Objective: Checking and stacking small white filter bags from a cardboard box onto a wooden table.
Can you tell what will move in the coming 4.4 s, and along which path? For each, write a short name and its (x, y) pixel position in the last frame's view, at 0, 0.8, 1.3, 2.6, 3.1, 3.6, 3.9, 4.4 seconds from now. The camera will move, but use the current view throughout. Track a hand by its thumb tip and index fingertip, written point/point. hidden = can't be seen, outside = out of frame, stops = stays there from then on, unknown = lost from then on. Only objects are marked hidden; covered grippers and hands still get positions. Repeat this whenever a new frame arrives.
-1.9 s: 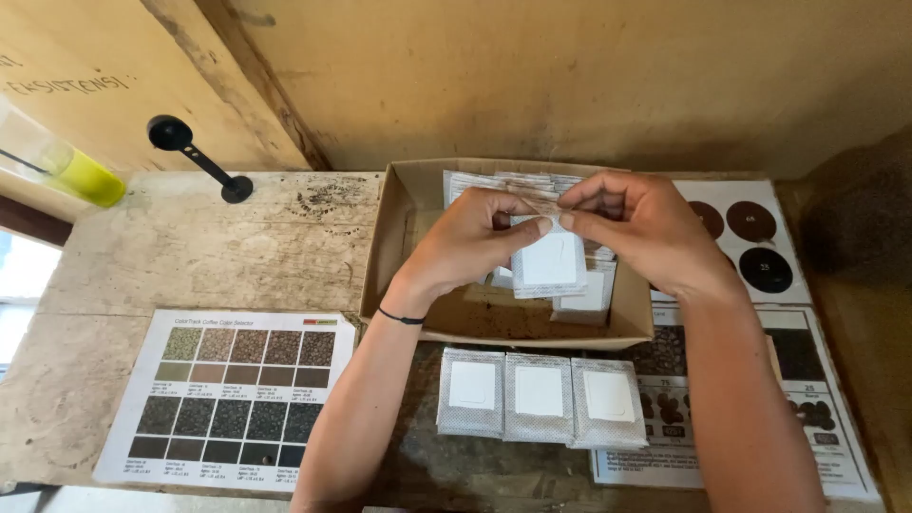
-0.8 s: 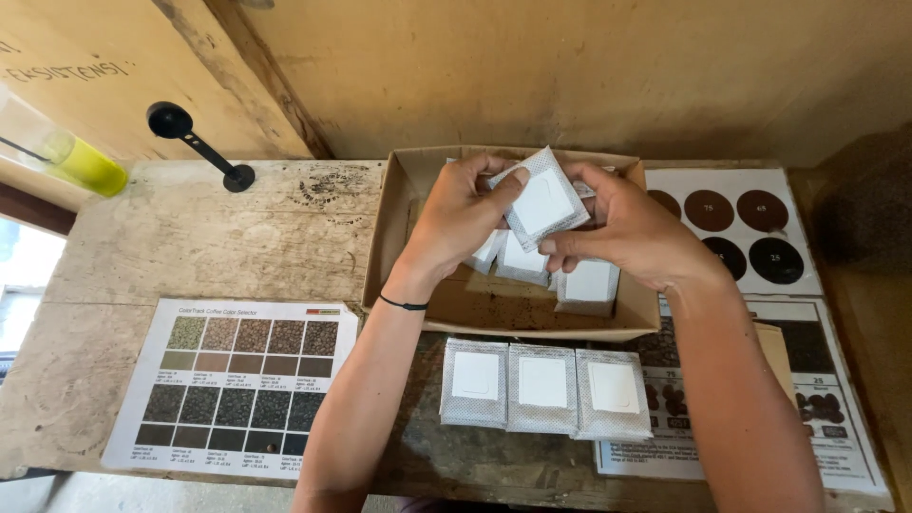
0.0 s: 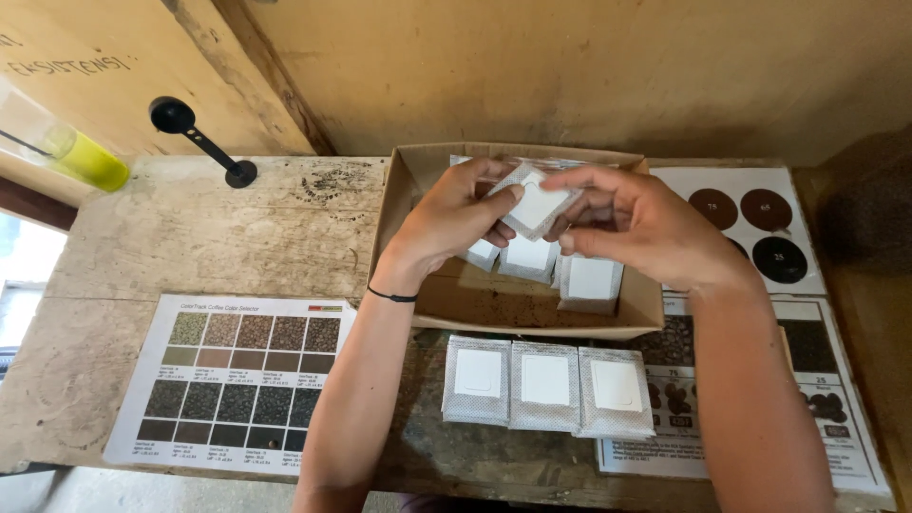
white filter bag: (534, 201) (559, 232) (553, 230) (549, 229) (555, 237) (546, 240) (552, 231) (548, 222)
left hand: (517, 189)/(514, 177) (531, 240)/(546, 224) (542, 236)/(520, 241) (539, 231)/(530, 223) (533, 220)/(544, 221) (542, 218)/(548, 226) (534, 226)/(530, 230) (527, 235)/(519, 231)
right hand: (567, 244)/(546, 181) (572, 204)/(566, 204) (571, 206)/(572, 208) (577, 206)/(575, 203) (562, 216)/(563, 210) (552, 229)/(556, 220) (564, 215)/(566, 217) (568, 216)/(585, 228)

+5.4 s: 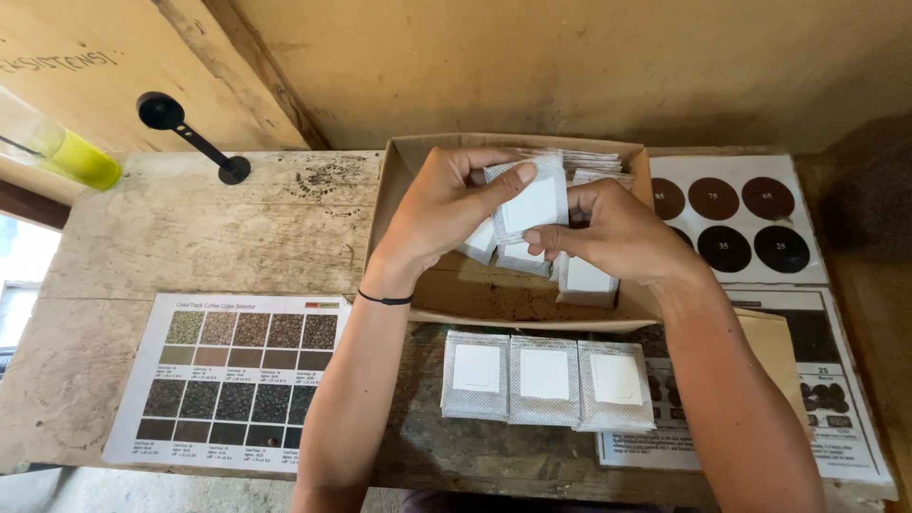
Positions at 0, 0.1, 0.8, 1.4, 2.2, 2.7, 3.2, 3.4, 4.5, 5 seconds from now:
left hand: (530, 172)/(535, 167) (530, 174)/(535, 166) (532, 170)/(543, 164) (558, 169)/(572, 169) (517, 160)/(524, 148) (558, 174)/(554, 148) (550, 164)/(546, 136) (543, 162)/(536, 135) (538, 216)/(528, 159) (536, 206)/(519, 153)
right hand: (524, 232)/(531, 243) (523, 234)/(530, 245) (523, 237)/(530, 244) (520, 246)/(529, 256) (525, 231)/(527, 237) (525, 240)/(524, 242) (519, 246)/(523, 252) (521, 245)/(524, 250) (536, 244)/(540, 250) (565, 216)/(561, 220)

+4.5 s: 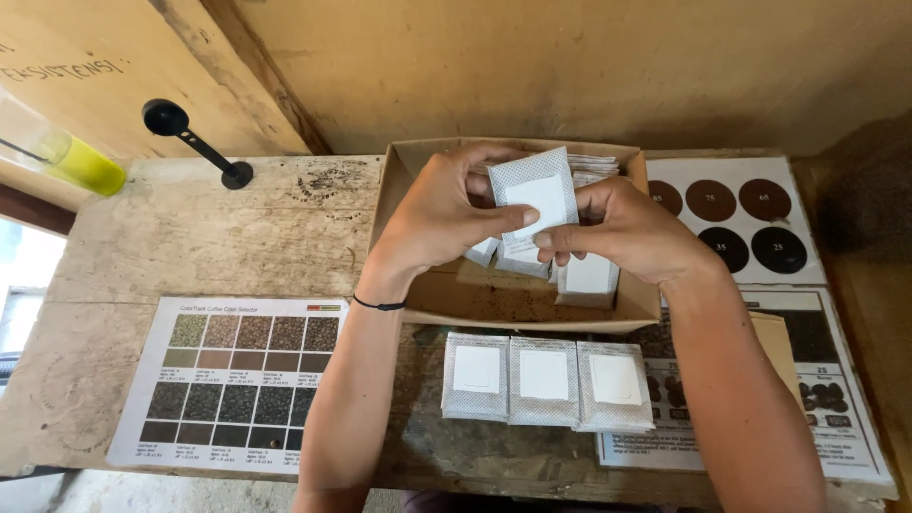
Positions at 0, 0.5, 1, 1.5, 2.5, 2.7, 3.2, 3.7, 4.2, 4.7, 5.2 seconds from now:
white filter bag: (536, 197) (530, 182) (509, 272) (472, 384) (472, 378) stops
left hand: (534, 217)/(525, 162) (532, 208)/(516, 157) (489, 303)/(484, 258) (457, 413)/(439, 372) (452, 410)/(447, 382) (456, 414)/(451, 381) (476, 429)/(461, 369) (488, 435)/(488, 387) (486, 425)/(490, 397) (482, 421)/(477, 413) (479, 421)/(477, 409)
right hand: (533, 245)/(537, 251) (561, 218)/(558, 222) (533, 242)/(531, 254) (474, 364)/(472, 357) (485, 351)/(483, 361) (490, 354)/(478, 352) (508, 447)/(491, 399) (517, 449)/(511, 408) (522, 436)/(517, 408) (516, 428)/(518, 412) (490, 423)/(515, 409)

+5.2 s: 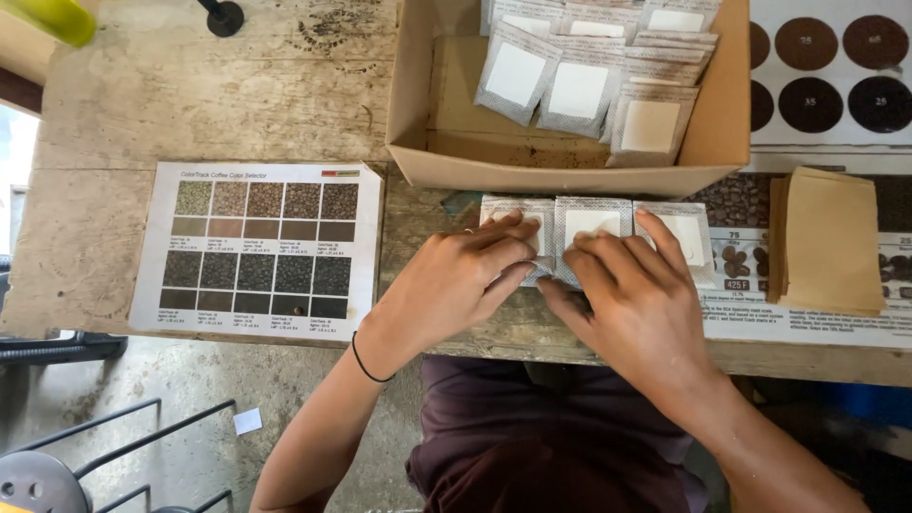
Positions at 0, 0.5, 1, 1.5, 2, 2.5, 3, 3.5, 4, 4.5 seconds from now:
left hand: (531, 270)/(526, 260) (524, 278)/(526, 258) (512, 284)/(521, 259) (509, 273)/(520, 253) (502, 285)/(519, 252) (501, 285)/(518, 251) (500, 286)/(519, 250) (493, 284)/(521, 247) (504, 293)/(524, 241) (487, 278)/(525, 244)

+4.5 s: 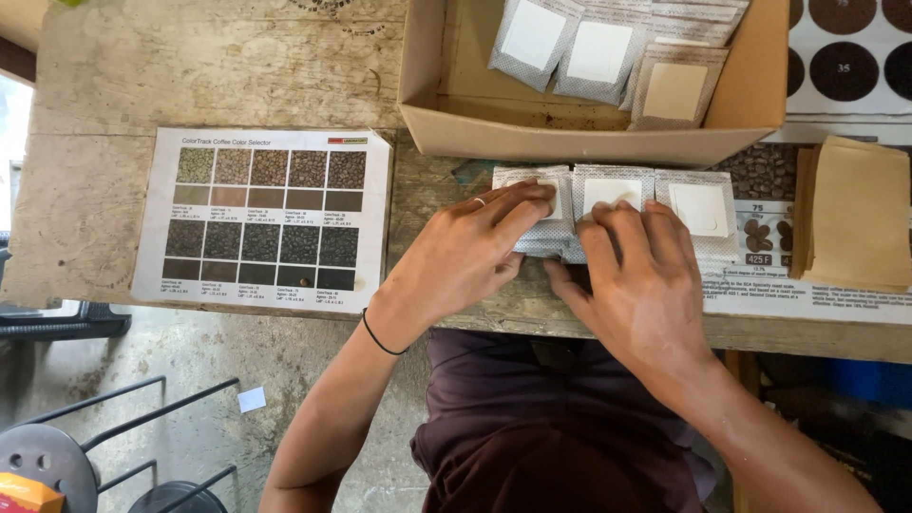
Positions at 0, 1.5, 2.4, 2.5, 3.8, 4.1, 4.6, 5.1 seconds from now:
white filter bag: (674, 90) (674, 90) (674, 90) (674, 90) (674, 90) (674, 90) (674, 90) (691, 40)
left hand: (502, 247)/(545, 210) (548, 255)/(567, 229) (596, 283)/(608, 194) (598, 280)/(607, 191) (663, 77)/(638, 30) (669, 67)/(647, 34) (658, 15)/outside outside
right hand: (552, 253)/(588, 232) (575, 269)/(569, 241) (592, 277)/(622, 185) (589, 280)/(617, 187) (765, 2)/(756, 8) (739, 38)/(739, 33) (732, 40)/(740, 49) outside

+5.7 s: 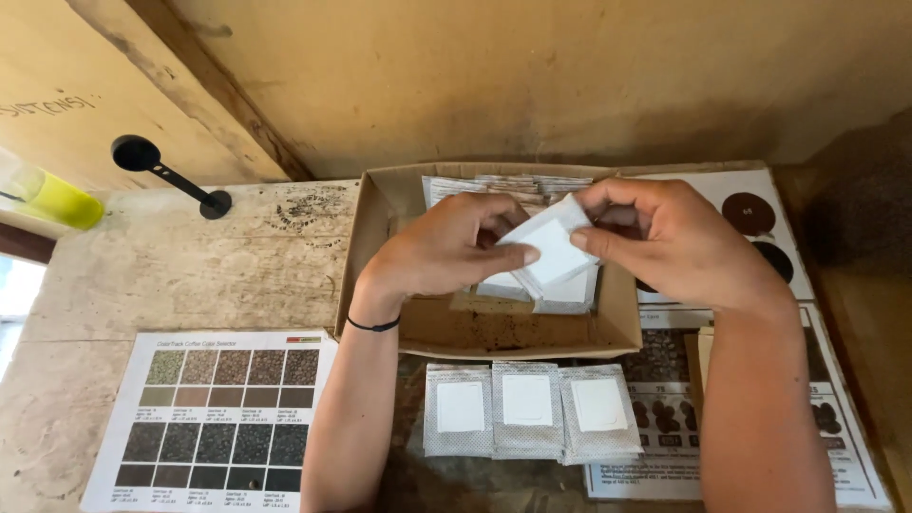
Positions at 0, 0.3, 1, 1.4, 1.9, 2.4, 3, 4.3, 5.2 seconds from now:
white filter bag: (550, 249) (541, 268) (539, 262) (551, 267) (537, 272) (538, 264) (543, 260) (539, 245) (540, 251)
left hand: (537, 255)/(537, 244) (558, 232)/(542, 247) (548, 219)/(541, 243) (545, 228)/(537, 247) (551, 231)/(533, 258) (536, 228)/(521, 250) (529, 206)/(523, 235) (535, 236)/(527, 234) (536, 220)/(534, 236)
right hand: (576, 241)/(558, 222) (555, 245)/(552, 221) (564, 244)/(559, 227) (562, 243)/(560, 221) (547, 245)/(550, 226) (563, 234)/(554, 218) (543, 222)/(554, 240) (556, 217)/(556, 192) (550, 237)/(552, 189)

